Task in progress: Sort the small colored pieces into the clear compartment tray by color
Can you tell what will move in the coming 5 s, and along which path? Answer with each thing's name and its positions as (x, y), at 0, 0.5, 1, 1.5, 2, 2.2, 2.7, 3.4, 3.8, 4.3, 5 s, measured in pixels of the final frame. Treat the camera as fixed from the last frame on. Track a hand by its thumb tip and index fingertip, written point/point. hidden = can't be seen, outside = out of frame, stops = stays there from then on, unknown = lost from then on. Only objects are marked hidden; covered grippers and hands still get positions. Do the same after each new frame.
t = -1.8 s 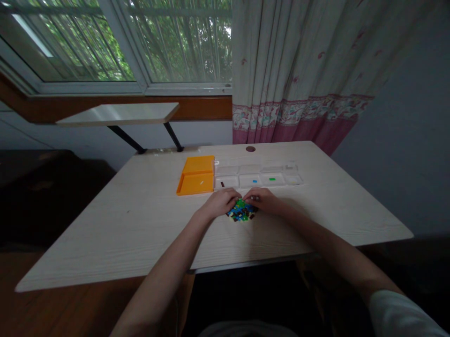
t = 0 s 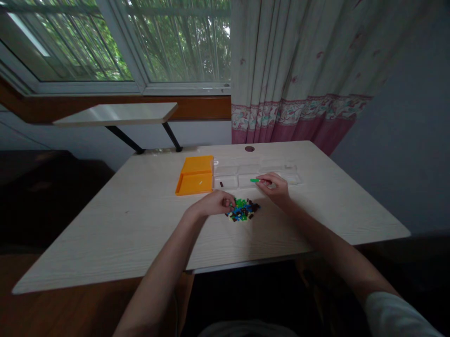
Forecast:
long green piece: (255, 180) (256, 178) (272, 177) (274, 179) stops
left hand: (230, 211)/(234, 209) (229, 212)/(233, 211) (230, 213)/(233, 211) (231, 208)/(235, 207) (240, 196)/(236, 191) (242, 198)/(238, 194) (230, 205)/(227, 205) (225, 215)/(224, 211) (224, 212)/(225, 212) (231, 204)/(235, 202) (238, 197)/(238, 196)
right hand: (258, 182)/(256, 179) (260, 181)/(258, 177) (276, 176)/(274, 175) (261, 183)/(258, 182) (242, 202)/(242, 197) (242, 201)/(242, 198) (257, 184)/(257, 181) (258, 181)/(259, 181) (259, 181)/(257, 180) (241, 206)/(240, 201) (244, 198)/(242, 196)

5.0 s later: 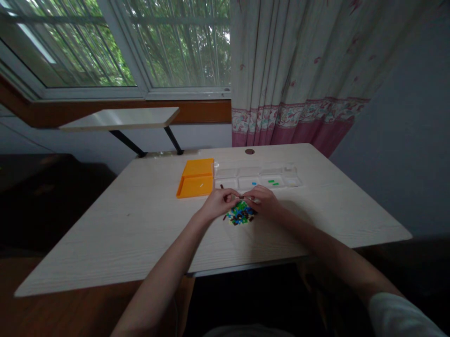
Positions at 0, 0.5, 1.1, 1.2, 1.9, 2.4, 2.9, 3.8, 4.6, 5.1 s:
dark brown piece: (241, 197) (233, 187) (212, 184) (212, 184) (215, 186) stops
left hand: (238, 200)/(238, 199) (231, 190)/(231, 188) (218, 183)/(215, 184) (218, 183)/(216, 184) (223, 220)/(220, 216) (228, 218)/(222, 215) (237, 208)/(235, 210) (245, 200)/(244, 204) (227, 212)/(230, 210) (228, 211)/(228, 211)
right hand: (245, 200)/(243, 198) (253, 200)/(249, 200) (252, 201)/(249, 202) (253, 201)/(250, 201) (261, 209)/(260, 209) (260, 212)/(260, 210) (257, 210)/(256, 208) (248, 202)/(246, 200) (258, 185)/(255, 183) (263, 179)/(260, 177)

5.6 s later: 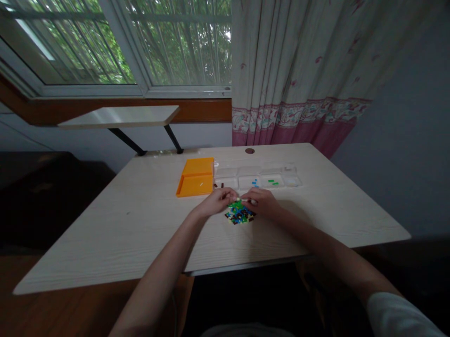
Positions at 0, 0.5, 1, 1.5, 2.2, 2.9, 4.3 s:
small white piece: (238, 198) (242, 197) (242, 193) (226, 183) (200, 182) hidden (201, 184)
left hand: (237, 199)/(236, 201) (240, 199)/(240, 201) (241, 196)/(240, 193) (230, 185)/(229, 183) (201, 182)/(196, 183) (225, 188)/(225, 187) (241, 198)/(242, 196)
right hand: (243, 204)/(241, 200) (245, 201)/(243, 199) (247, 198)/(246, 195) (253, 203)/(248, 202) (252, 203)/(249, 203) (249, 196)/(249, 197) (247, 198)/(245, 194)

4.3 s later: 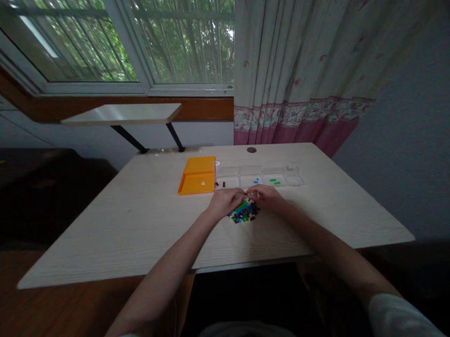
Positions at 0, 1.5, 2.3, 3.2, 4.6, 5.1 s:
tiny black piece: (245, 193) (232, 186) stops
small dark piece: hidden hidden (248, 197) (230, 176) (229, 183) (229, 183)
left hand: (243, 197)/(244, 194) (229, 185)/(227, 184) (246, 198)/(246, 199) (229, 180)/(229, 180) (240, 192)/(241, 192) (245, 199)/(246, 200)
right hand: (249, 197)/(247, 193) (257, 201)/(256, 202) (249, 197)/(249, 198) (261, 205)/(256, 206) (251, 197)/(251, 196) (249, 201)/(250, 200)

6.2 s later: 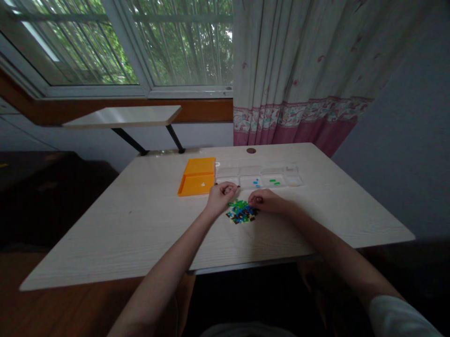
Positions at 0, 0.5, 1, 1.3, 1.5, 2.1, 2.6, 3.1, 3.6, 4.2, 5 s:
small dark piece: (238, 186) (231, 179) (223, 178) (230, 186) stops
small blue piece: hidden hidden hidden hidden hidden hidden (243, 195) (246, 197) (258, 178) (259, 177) (247, 188)
left hand: (236, 188)/(237, 189) (230, 181)/(230, 181) (222, 180)/(222, 181) (223, 180)/(223, 182) (232, 185)/(232, 186) (247, 200)/(246, 202) (242, 198)/(243, 195) (243, 199)/(245, 195) (233, 199)/(236, 198) (233, 201)/(237, 202) (238, 197)/(240, 198)
right hand: (250, 205)/(250, 205) (251, 206)/(249, 206) (251, 207)/(250, 207) (252, 207)/(250, 208) (251, 205)/(250, 206) (249, 200)/(247, 199) (248, 197)/(247, 196) (247, 199)/(247, 198) (258, 182)/(258, 181) (259, 181)/(259, 181) (252, 191)/(250, 190)

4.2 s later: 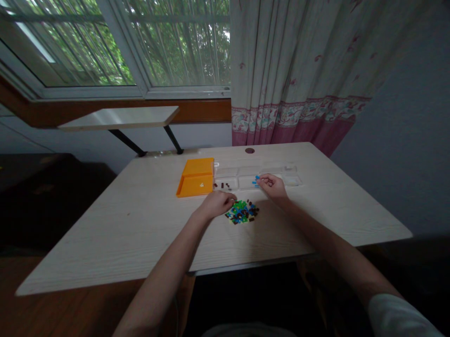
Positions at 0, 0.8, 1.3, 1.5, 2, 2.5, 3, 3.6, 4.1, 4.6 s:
small blue piece: (257, 177) (246, 188) stops
small green piece: hidden hidden (243, 196) (243, 196) (253, 184) (257, 180) (260, 177) (267, 179) (273, 180) (273, 180)
left hand: (232, 201)/(236, 202) (236, 197)/(239, 198) (242, 198)/(242, 200) (242, 199)/(242, 200) (228, 195)/(229, 194) (227, 204)/(230, 202) (226, 202)/(230, 202) (225, 201)/(228, 202) (235, 198)/(236, 199) (241, 202)/(241, 202)
right hand: (257, 180)/(258, 181) (251, 191)/(248, 190) (245, 200)/(245, 200) (245, 200)/(244, 200) (253, 187)/(253, 187) (258, 182)/(258, 182) (262, 180)/(261, 180) (268, 180)/(267, 181) (247, 200)/(246, 201) (246, 204)/(245, 203)

